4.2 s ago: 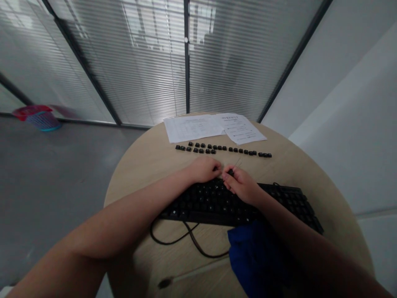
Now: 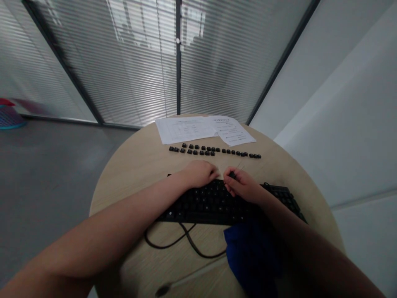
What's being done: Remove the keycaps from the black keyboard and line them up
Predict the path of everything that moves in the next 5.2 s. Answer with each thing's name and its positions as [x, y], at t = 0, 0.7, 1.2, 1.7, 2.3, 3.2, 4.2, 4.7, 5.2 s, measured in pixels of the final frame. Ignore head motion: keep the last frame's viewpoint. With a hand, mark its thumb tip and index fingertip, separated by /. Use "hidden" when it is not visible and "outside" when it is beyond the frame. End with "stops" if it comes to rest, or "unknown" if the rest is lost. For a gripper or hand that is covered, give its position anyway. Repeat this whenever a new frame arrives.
keycap puller: [231, 175] [235, 171] [233, 169] [258, 177] [274, 175] [276, 172] [235, 175] [231, 182] [236, 179]
black keycap: hidden [221, 177] [221, 175] [215, 159] [214, 154] [218, 152] stops
left hand: [218, 174]/[210, 177] [221, 170]/[218, 172] [219, 177]/[220, 176] [214, 160]/[217, 160] [214, 157]/[214, 156] [221, 148]/[222, 144] [217, 180]/[220, 184] [217, 180]/[220, 184] [221, 175]/[222, 178]
right hand: [222, 179]/[225, 183] [233, 164]/[235, 171] [229, 165]/[230, 170] [252, 174]/[250, 177] [267, 172]/[264, 175] [269, 171]/[267, 175] [226, 177]/[230, 181] [224, 186]/[226, 188] [227, 182]/[228, 185]

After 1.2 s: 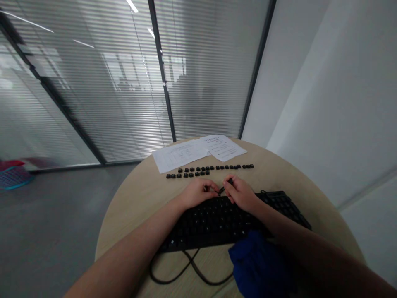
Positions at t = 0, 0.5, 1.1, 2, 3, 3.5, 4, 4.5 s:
keycap puller: [227, 185] [251, 188] [264, 183] [264, 180] [230, 190] [228, 197] [232, 194] [233, 188]
black keycap: [218, 193] [211, 178] [210, 173] [213, 171] stops
left hand: [217, 195]/[218, 193] [210, 179]/[213, 178] [211, 176]/[211, 174] [215, 167]/[215, 162] [216, 198]/[220, 201] [216, 198]/[220, 202] [217, 192]/[219, 195] [220, 198]/[220, 195]
right hand: [222, 182]/[225, 186] [244, 186]/[244, 189] [256, 181]/[255, 185] [258, 180]/[258, 184] [222, 193]/[227, 196] [222, 203]/[225, 204] [224, 198]/[226, 201] [228, 187]/[231, 191]

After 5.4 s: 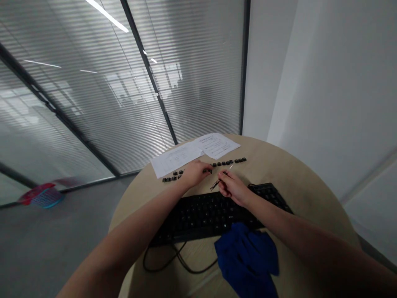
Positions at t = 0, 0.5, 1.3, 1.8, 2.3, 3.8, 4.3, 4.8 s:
keycap puller: [220, 178] [220, 177] [220, 177] [219, 181] [221, 187] [221, 183] [230, 169] [245, 156]
black keycap: hidden hidden hidden hidden hidden [210, 191] [208, 189] [209, 174]
left hand: [208, 173]/[211, 170] [210, 172]/[210, 171] [205, 170]/[208, 168] [208, 194]/[206, 198] [209, 194]/[208, 199] [210, 195]/[212, 194] [206, 192]/[208, 191] [208, 177]/[210, 177]
right hand: [217, 172]/[220, 177] [214, 174]/[218, 178] [214, 175]/[219, 178] [213, 181]/[219, 186] [212, 192]/[217, 194] [214, 182]/[220, 187] [225, 166]/[228, 171] [240, 154]/[240, 158]

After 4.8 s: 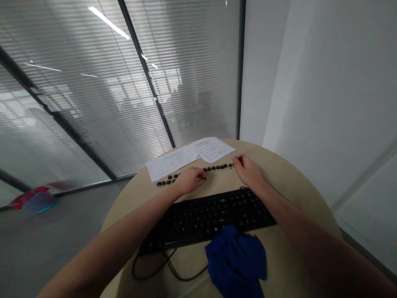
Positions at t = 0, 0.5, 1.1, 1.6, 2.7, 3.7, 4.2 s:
keycap puller: [238, 161] [228, 168] [231, 168] [219, 186] [219, 192] [220, 186] [233, 175]
black keycap: hidden hidden hidden hidden hidden [209, 195] [213, 178]
left hand: [202, 182]/[204, 181] [207, 175]/[209, 175] [195, 194]/[198, 190] [195, 202]/[198, 206] [196, 202]/[198, 204] [206, 198]/[209, 197] [210, 180]/[213, 179]
right hand: [233, 159]/[233, 163] [223, 168]/[226, 170] [224, 168]/[226, 171] [210, 187]/[219, 192] [210, 196]/[218, 198] [214, 184]/[219, 188] [227, 170]/[232, 176]

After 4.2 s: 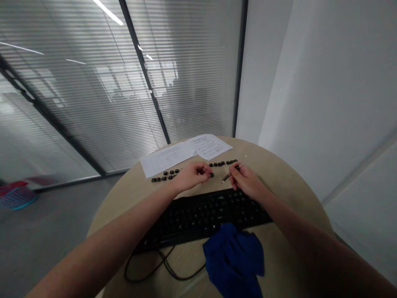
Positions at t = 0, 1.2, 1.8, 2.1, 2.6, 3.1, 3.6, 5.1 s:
keycap puller: [232, 172] [242, 162] [242, 163] [234, 171] [227, 182] [221, 186] [223, 187] [242, 163]
left hand: [208, 177]/[211, 176] [213, 173]/[215, 173] [210, 166]/[210, 165] [191, 187]/[194, 185] [192, 200]/[196, 200] [193, 201]/[197, 200] [193, 201]/[196, 201] [216, 171]/[217, 170]
right hand: [226, 167]/[231, 173] [237, 159]/[239, 164] [237, 159]/[239, 165] [228, 169]/[232, 174] [221, 180]/[226, 187] [216, 191]/[220, 195] [219, 188]/[222, 193] [237, 162]/[238, 166]

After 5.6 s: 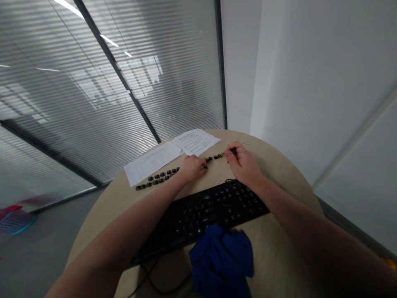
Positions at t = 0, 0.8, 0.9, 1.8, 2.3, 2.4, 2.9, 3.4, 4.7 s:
keycap puller: [232, 151] [233, 152] [233, 152] [211, 183] [213, 183] [214, 182] [210, 190] [214, 183] [235, 151]
black keycap: hidden hidden hidden hidden hidden hidden hidden [205, 193] [203, 159]
left hand: [204, 170]/[204, 168] [203, 168]/[203, 165] [200, 166]/[200, 165] [170, 209]/[173, 206] [170, 209]/[173, 208] [170, 209]/[173, 208] [170, 209]/[173, 208] [170, 209]/[173, 207] [203, 163]/[203, 162]
right hand: [225, 152]/[226, 154] [225, 152]/[226, 155] [225, 153]/[226, 155] [202, 187]/[212, 191] [207, 184]/[214, 189] [207, 186]/[214, 190] [204, 197]/[209, 199] [209, 177]/[216, 183] [229, 150]/[230, 154]

